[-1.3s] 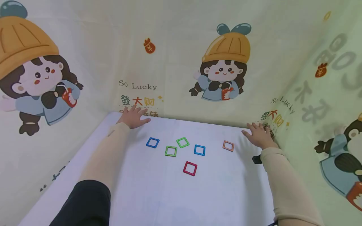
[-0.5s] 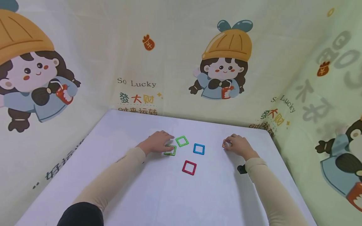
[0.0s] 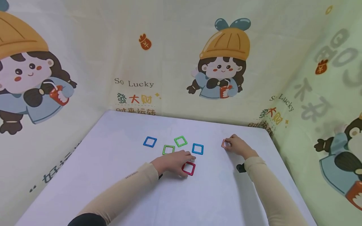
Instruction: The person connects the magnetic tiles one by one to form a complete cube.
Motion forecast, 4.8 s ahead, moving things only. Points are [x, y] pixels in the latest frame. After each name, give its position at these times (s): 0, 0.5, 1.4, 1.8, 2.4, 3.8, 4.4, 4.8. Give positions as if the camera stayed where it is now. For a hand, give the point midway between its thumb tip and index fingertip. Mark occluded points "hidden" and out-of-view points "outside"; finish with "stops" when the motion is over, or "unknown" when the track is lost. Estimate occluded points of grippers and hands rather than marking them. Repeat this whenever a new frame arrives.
orange and blue magnetic tile: [226, 144] [226, 144] [227, 149] [224, 152] [219, 157] [203, 160] [195, 163] [195, 163]
left hand: [192, 170] [189, 171] [186, 171] [186, 170] [187, 170] [186, 164] stops
right hand: [226, 145] [226, 146] [227, 152] [225, 154] [219, 157] [204, 160] [197, 164] [196, 164]

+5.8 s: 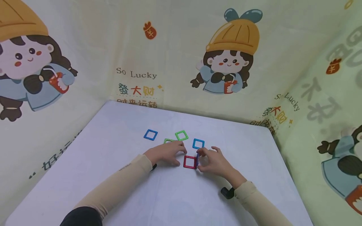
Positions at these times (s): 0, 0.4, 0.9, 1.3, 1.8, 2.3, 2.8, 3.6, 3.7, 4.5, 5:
green and red magnetic tile: [169, 142] [169, 144] [169, 144] [170, 142] [172, 140] [178, 142] [185, 148] [190, 151] stops
left hand: [183, 161] [170, 150] [168, 148] [169, 147] [170, 142] [176, 143] [184, 147] [189, 150] stops
right hand: [197, 162] [197, 162] [197, 162] [198, 160] [197, 162] [197, 162] [198, 162] [197, 162] [197, 162] [198, 160] [197, 154]

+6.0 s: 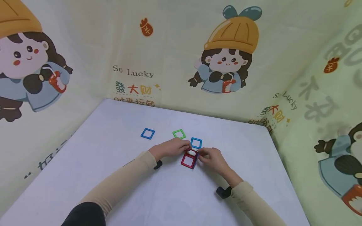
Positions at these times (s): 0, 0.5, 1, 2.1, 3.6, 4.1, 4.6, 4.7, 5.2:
red square magnetic tile: [189, 161] [191, 158] [195, 157] stops
green and red magnetic tile: [192, 153] [198, 152] [203, 154] stops
right hand: [198, 156] [201, 159] [204, 162] [204, 163] [202, 163] [203, 164] [206, 154] [205, 152] [204, 151]

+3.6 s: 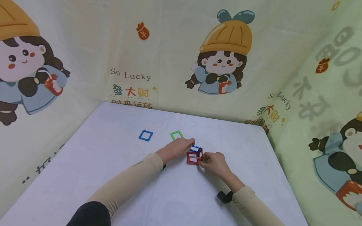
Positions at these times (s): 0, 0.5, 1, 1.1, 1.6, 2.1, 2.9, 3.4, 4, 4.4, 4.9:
green square magnetic tile: [177, 136] [177, 136] [177, 136] [177, 136] [177, 136] [178, 136] [178, 139] [180, 134] [183, 136] [188, 142] [191, 145]
left hand: [192, 148] [193, 149] [193, 150] [193, 150] [187, 145] [178, 142] [175, 145] [177, 137] [180, 137] [185, 142] [188, 144]
right hand: [200, 164] [200, 164] [204, 154] [202, 152] [201, 152] [203, 153] [202, 160] stops

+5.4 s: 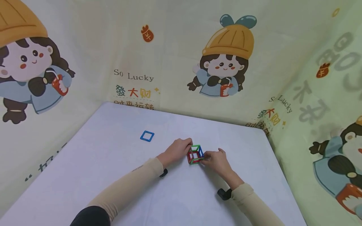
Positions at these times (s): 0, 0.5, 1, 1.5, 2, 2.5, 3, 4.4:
blue square magnetic tile: [147, 136] [147, 136] [147, 136] [147, 136] [148, 137] [154, 136] [177, 140] [196, 152]
left hand: [191, 148] [193, 150] [192, 150] [189, 147] [150, 133] [151, 137] [174, 142] [194, 155]
right hand: [202, 163] [199, 156] stops

